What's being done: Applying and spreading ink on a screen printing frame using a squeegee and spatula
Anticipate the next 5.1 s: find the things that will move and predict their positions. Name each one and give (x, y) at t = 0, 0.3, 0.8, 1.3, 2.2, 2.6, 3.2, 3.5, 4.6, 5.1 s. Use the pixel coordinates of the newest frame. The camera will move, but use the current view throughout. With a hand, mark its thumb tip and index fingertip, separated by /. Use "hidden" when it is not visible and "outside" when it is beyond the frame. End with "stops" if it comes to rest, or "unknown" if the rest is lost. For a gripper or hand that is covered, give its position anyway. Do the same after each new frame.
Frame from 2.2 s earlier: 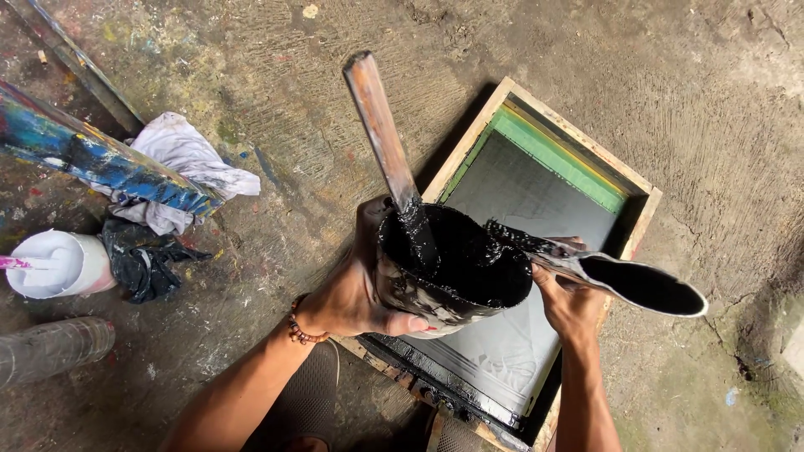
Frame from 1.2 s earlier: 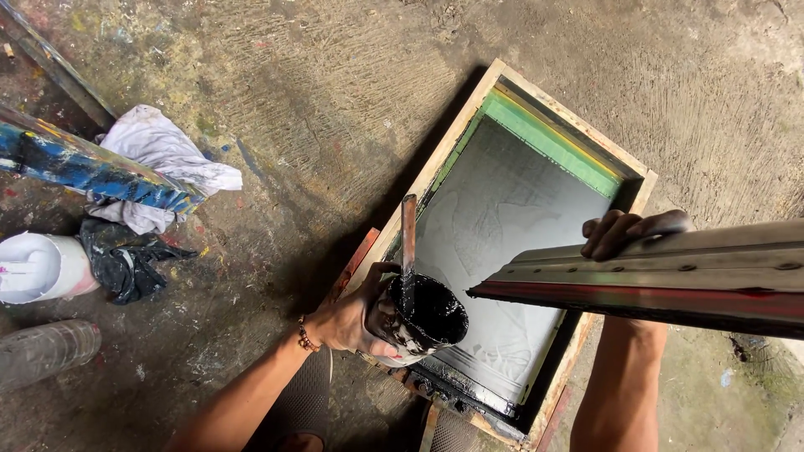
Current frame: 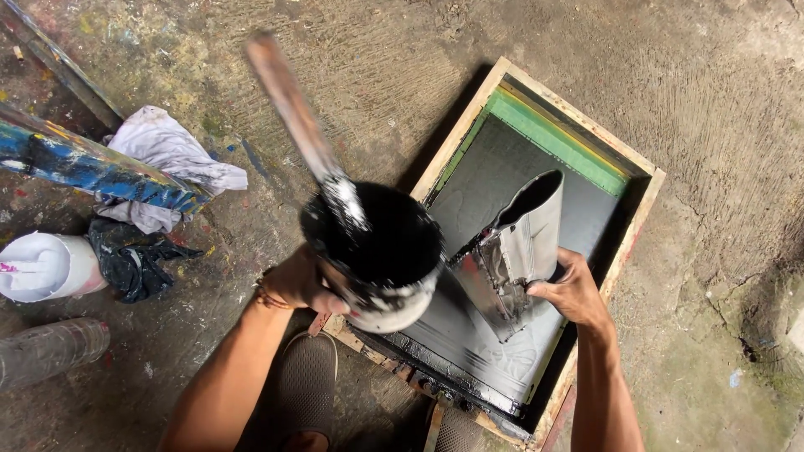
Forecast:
black ink cup with spatula: (374, 257) (401, 295) (458, 355) (336, 222) (312, 195) stops
aluminum squeegee with red blade: (513, 251) (648, 240) (640, 209) (490, 245) (459, 214) (455, 193) (453, 196) (475, 178) (516, 180) (503, 229)
left hand: (343, 314)/(377, 238) (397, 340)/(412, 273) (421, 390)/(440, 304) (348, 263)/(355, 212) (327, 266)/(314, 251) (378, 239)/(366, 216) (361, 236)/(360, 217) stops
right hand: (514, 296)/(525, 273) (587, 264)/(549, 248) (596, 236)/(536, 212) (497, 251)/(494, 257) (454, 214)/(465, 224) (447, 194)/(463, 200) (446, 195)/(458, 201) (475, 186)/(484, 187) (523, 184)/(540, 178) (508, 236)/(522, 227)

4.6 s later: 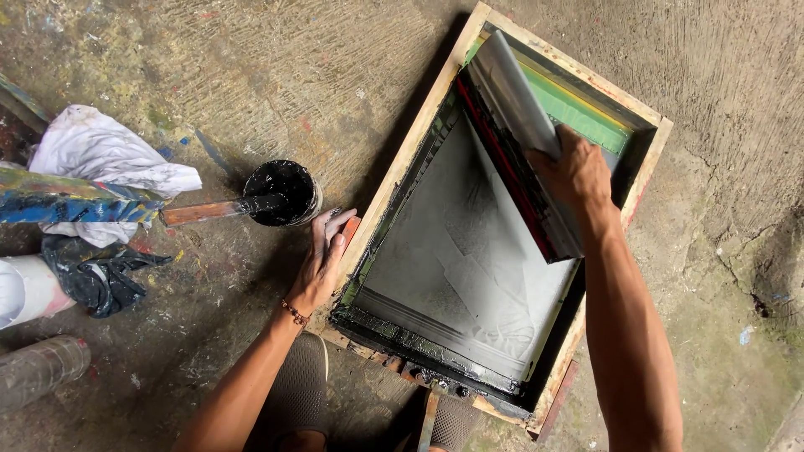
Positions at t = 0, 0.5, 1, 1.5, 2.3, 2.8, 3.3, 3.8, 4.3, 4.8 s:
aluminum squeegee with red blade: (521, 151) (508, 209) (475, 279) (463, 308) (425, 243) (453, 252) (431, 250) (422, 252) (441, 248) (441, 266)
left hand: (341, 230)/(341, 206) (340, 230)/(345, 208) (340, 232)/(347, 209) (340, 232)/(352, 208) (270, 215)/(251, 200) (314, 223)/(260, 202) (318, 225)/(255, 203) (314, 219)/(255, 201) stops
right hand: (530, 155)/(550, 147) (513, 217)/(529, 205) (484, 290)/(495, 276) (468, 319)/(476, 305) (438, 257)/(413, 242) (460, 267)/(429, 250) (438, 261)/(429, 230) (422, 268)/(418, 235) (439, 267)/(435, 227) (435, 268)/(421, 245)

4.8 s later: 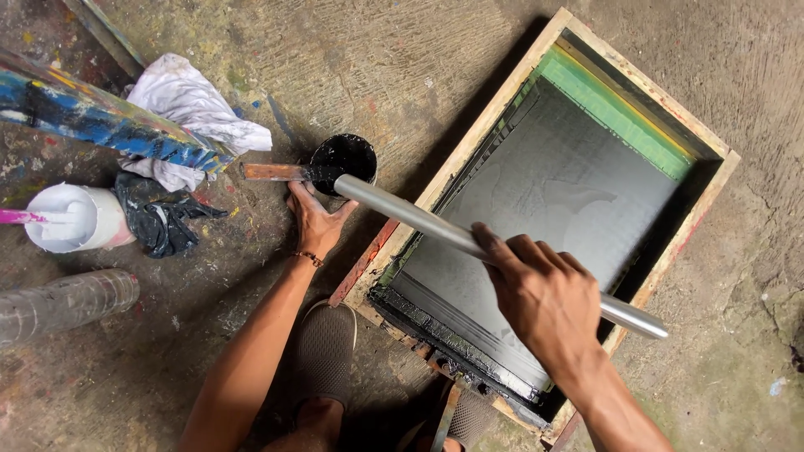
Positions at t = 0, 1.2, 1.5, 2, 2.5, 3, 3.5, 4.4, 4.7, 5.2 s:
black ink cup with spatula: (343, 164) (345, 159) (345, 159) (345, 159) (345, 159) (345, 159) (345, 159) (347, 163) (346, 154) (399, 200)
aluminum squeegee with red blade: (496, 254) (537, 253) (504, 300) (493, 318) (518, 302) (491, 316) (502, 294) (506, 295) (494, 305) (556, 269)
left hand: (358, 201)/(307, 179) (359, 226)/(357, 214) (356, 223)/(356, 210) (356, 220)/(359, 208) (355, 219)/(355, 207) (357, 217)/(358, 205) (347, 217)/(350, 208) (373, 191)/(300, 159) (375, 177)/(303, 145) (396, 229)/(374, 168)
right hand: (489, 255)/(478, 231) (536, 268)/(551, 246) (504, 315)/(508, 283) (493, 329)/(497, 307) (517, 314)/(526, 298) (486, 326)/(492, 308) (506, 313)/(508, 296) (507, 308)/(514, 291) (499, 312)/(502, 296) (595, 289)/(602, 277)

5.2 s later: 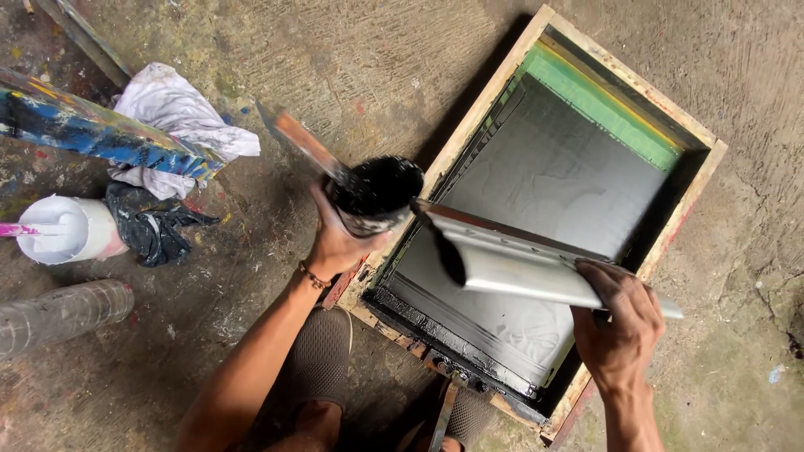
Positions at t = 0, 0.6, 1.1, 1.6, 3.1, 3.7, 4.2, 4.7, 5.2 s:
black ink cup with spatula: (376, 197) (401, 209) (389, 198) (435, 260) (479, 248) (441, 127) (454, 275) (473, 271) (486, 275)
aluminum squeegee with red blade: (534, 261) (593, 287) (585, 235) (696, 188) (631, 191) (581, 219) (705, 294) (711, 281) (648, 286)
left hand: (375, 226)/(352, 168) (405, 243)/(361, 178) (409, 239)/(351, 174) (440, 302)/(399, 222) (487, 266)/(431, 213) (452, 189)/(335, 112) (450, 316)/(414, 236) (464, 321)/(442, 227) (458, 333)/(439, 196)
right hand: (573, 279)/(577, 267) (597, 292)/(584, 290) (598, 290)/(630, 274) (628, 266)/(682, 242) (560, 276)/(596, 272) (564, 290)/(588, 284) (706, 331)/(788, 326) (633, 316)/(678, 315) (586, 305)/(615, 291)

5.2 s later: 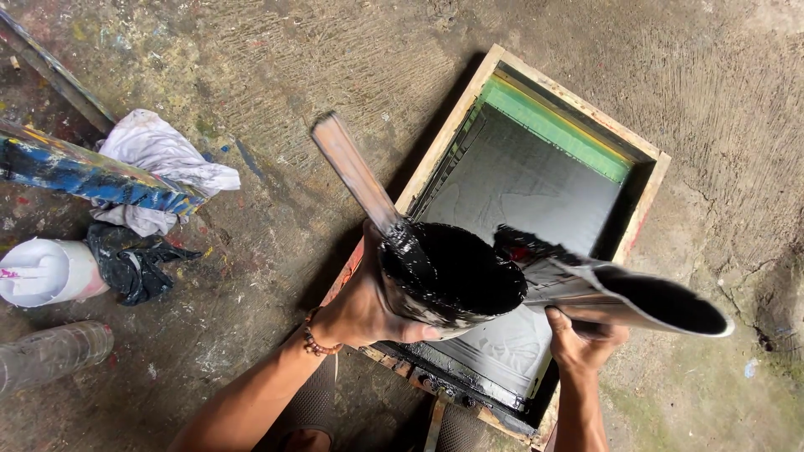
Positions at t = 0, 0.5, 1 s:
black ink cup with spatula: (447, 279) (335, 194) (318, 212)
aluminum squeegee with red blade: (603, 286) (595, 238) (480, 226)
left hand: (428, 336)/(404, 214) (346, 251)/(344, 183) (339, 241)/(286, 216)
right hand: (552, 308)/(575, 293) (576, 284)/(589, 284) (478, 221)/(489, 224)

